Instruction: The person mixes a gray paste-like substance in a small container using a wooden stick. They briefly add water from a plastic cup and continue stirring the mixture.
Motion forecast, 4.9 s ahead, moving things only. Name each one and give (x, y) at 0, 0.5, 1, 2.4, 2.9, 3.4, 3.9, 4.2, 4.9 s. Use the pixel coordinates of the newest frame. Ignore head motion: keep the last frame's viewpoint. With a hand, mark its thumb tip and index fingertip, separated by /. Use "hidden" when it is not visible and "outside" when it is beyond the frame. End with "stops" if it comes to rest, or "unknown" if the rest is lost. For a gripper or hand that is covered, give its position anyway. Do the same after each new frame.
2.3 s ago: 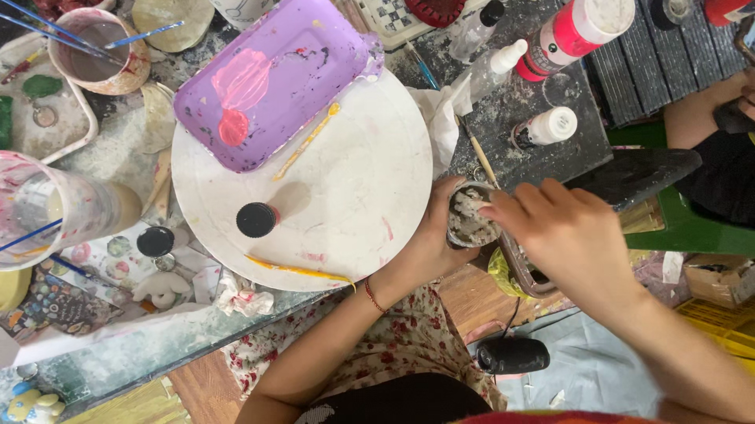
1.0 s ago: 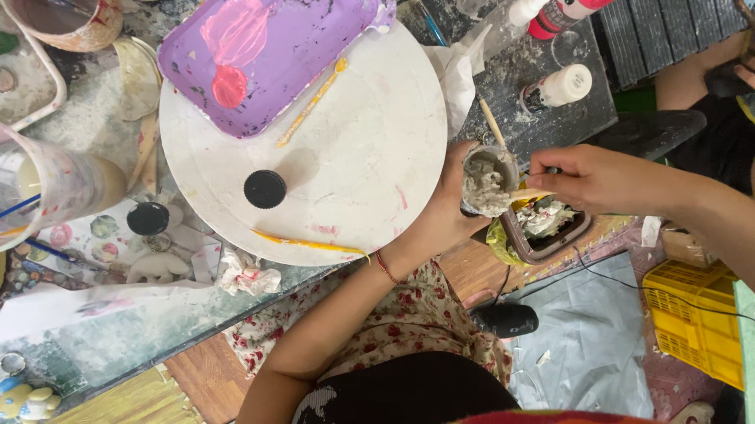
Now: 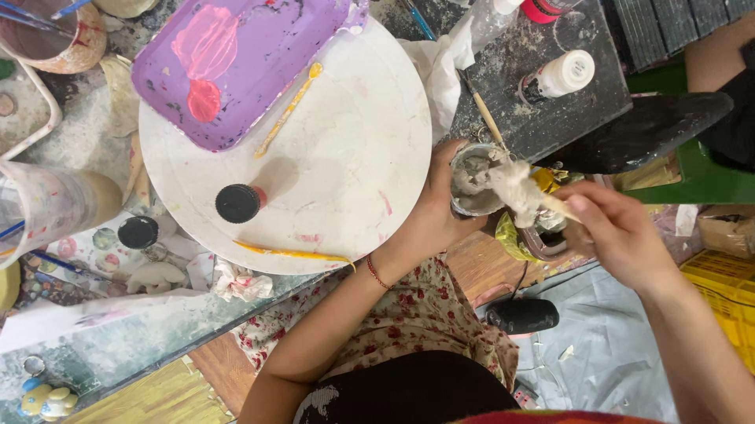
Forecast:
wooden mixing stick: (550, 201) (514, 200) (501, 205) (537, 214) (507, 203) (540, 219) (525, 208) (510, 207) (543, 213)
right hand: (576, 201)/(557, 207) (517, 216)/(525, 213) (512, 232)/(516, 224) (555, 242)/(559, 224) (532, 204)/(536, 196) (570, 219)/(582, 217) (548, 219)/(548, 224) (527, 221)/(529, 218) (548, 234)/(563, 236)

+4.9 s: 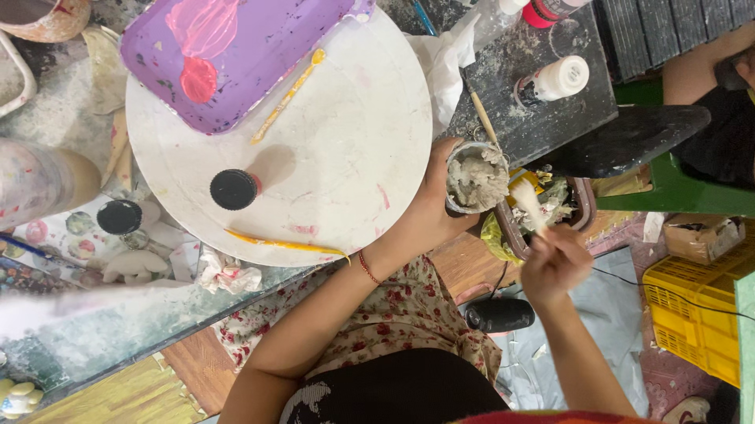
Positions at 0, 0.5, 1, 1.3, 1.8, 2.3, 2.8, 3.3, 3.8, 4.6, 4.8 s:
wooden mixing stick: (534, 214) (507, 216) (538, 189) (519, 178) (506, 179) (511, 191) (503, 207) (499, 202) (488, 209) (522, 221) (524, 207)
right hand: (538, 235)/(553, 237) (504, 226)/(515, 233) (564, 226)/(571, 211) (569, 211)/(548, 187) (569, 219)/(530, 183) (513, 186)/(518, 186) (519, 199)/(514, 209) (503, 219)/(507, 219) (502, 213)/(504, 220) (528, 223)/(545, 220) (538, 214)/(549, 215)

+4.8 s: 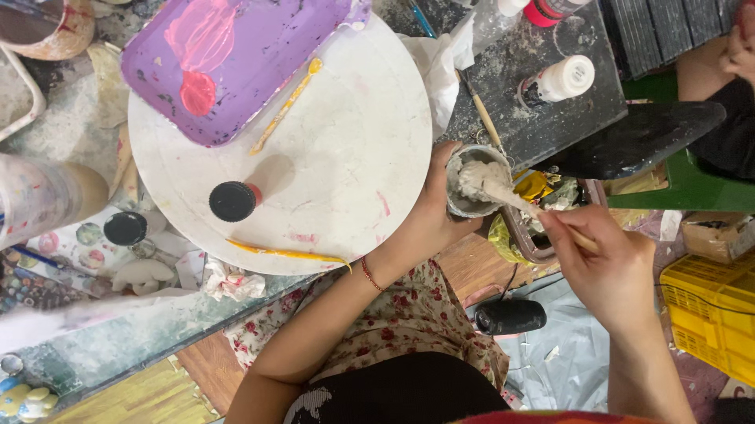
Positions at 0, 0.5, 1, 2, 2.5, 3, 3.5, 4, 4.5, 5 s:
small container of gray paste: (478, 181) (473, 179) (475, 180) (476, 181) (482, 183) (480, 188) (475, 189) (470, 197) (475, 185) (476, 186)
wooden mixing stick: (533, 212) (509, 184) (508, 198) (491, 190) (533, 188) (518, 142) (488, 152) (498, 181) (508, 209) (509, 213)
right hand: (548, 219)/(560, 220) (501, 186)/(522, 190) (499, 198)/(515, 202) (497, 218)/(507, 207) (530, 188)/(545, 185) (510, 144)/(524, 133) (565, 73)/(565, 131) (503, 131)/(532, 154) (537, 208)/(532, 203) (525, 232)/(527, 218)

